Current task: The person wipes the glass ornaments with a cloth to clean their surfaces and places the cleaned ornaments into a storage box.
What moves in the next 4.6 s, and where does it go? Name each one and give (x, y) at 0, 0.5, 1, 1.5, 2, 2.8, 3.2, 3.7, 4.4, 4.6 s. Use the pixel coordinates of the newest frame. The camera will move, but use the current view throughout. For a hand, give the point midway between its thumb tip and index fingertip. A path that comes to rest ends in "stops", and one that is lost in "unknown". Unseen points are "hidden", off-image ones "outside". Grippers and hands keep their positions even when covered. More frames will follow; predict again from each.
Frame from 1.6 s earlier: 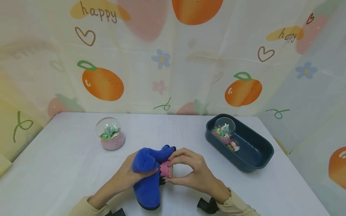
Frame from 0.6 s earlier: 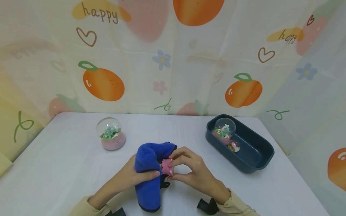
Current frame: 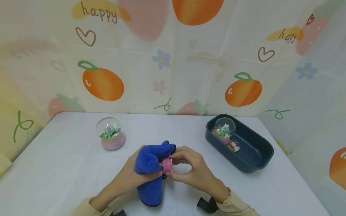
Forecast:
blue cleaning cloth: (150, 171) (148, 173) (154, 169) (155, 170) (150, 163) (152, 175) (150, 172) (150, 168) (153, 174) (152, 175)
small snow globe with bright pink base: (164, 165) (164, 165) (170, 159) (172, 159) (172, 159) (171, 170) (171, 168) (172, 163) (171, 169) (170, 170)
left hand: (156, 159) (155, 159) (158, 162) (155, 165) (150, 154) (156, 163) (149, 158) (149, 154) (158, 162) (156, 163)
right hand: (165, 165) (165, 165) (166, 158) (168, 158) (169, 159) (163, 170) (166, 168) (168, 163) (166, 168) (164, 170)

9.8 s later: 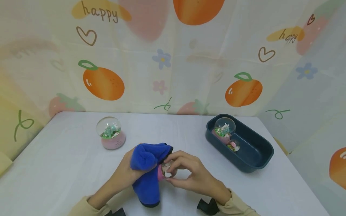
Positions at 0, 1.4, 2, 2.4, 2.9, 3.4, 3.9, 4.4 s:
blue cleaning cloth: (147, 172) (149, 171) (154, 179) (154, 181) stops
small snow globe with bright pink base: (167, 171) (196, 154) (232, 145) (242, 145) (248, 149) (247, 154) stops
left hand: (152, 156) (153, 156) (161, 168) (161, 171) (161, 173) stops
right hand: (165, 175) (194, 155) (230, 145) (238, 143) (243, 146) (241, 153) (238, 154) (238, 147)

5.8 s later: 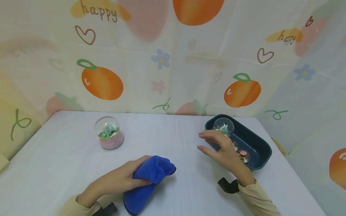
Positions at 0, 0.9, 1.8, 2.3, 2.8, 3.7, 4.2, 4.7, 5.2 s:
blue cleaning cloth: (147, 181) (138, 184) (135, 191) (131, 195) (131, 198) (133, 199) (134, 197) (134, 196) (136, 189)
large snow globe with pale pink base: (109, 133) (109, 133) (109, 133) (109, 133) (109, 133) (111, 134) (127, 135) (141, 140) (157, 145)
left hand: (153, 170) (143, 180) (136, 191) (133, 192) (131, 197) (132, 198) (133, 197) (134, 197) (139, 187)
right hand: (196, 143) (158, 131) (133, 126) (119, 126) (109, 126) (108, 128) (123, 131) (137, 135) (153, 141)

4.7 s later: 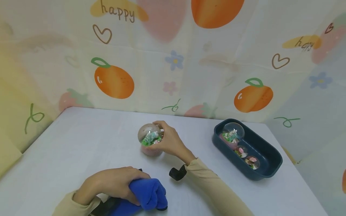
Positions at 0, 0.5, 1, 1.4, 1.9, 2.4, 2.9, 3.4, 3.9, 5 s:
blue cleaning cloth: (143, 196) (146, 189) (148, 175) (149, 163) (159, 156) (160, 156) (167, 171) (164, 173) (165, 173) (158, 162)
large snow globe with pale pink base: (151, 140) (167, 146) (180, 154) (186, 160) (187, 162) (184, 165) (184, 170) (181, 173) (183, 172) (180, 161)
left hand: (143, 197) (148, 187) (151, 169) (152, 153) (160, 147) (162, 146) (171, 158) (169, 155) (171, 159) (166, 148)
right hand: (147, 135) (162, 142) (176, 149) (184, 155) (181, 160) (179, 166) (175, 170) (174, 173) (174, 174) (176, 166)

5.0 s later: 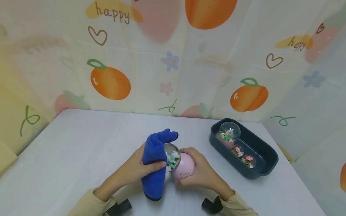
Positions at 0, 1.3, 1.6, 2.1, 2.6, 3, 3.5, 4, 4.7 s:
right hand: (173, 166) (176, 160) (177, 159) (177, 161) (177, 162) (178, 157) (176, 162) (176, 161) (179, 158)

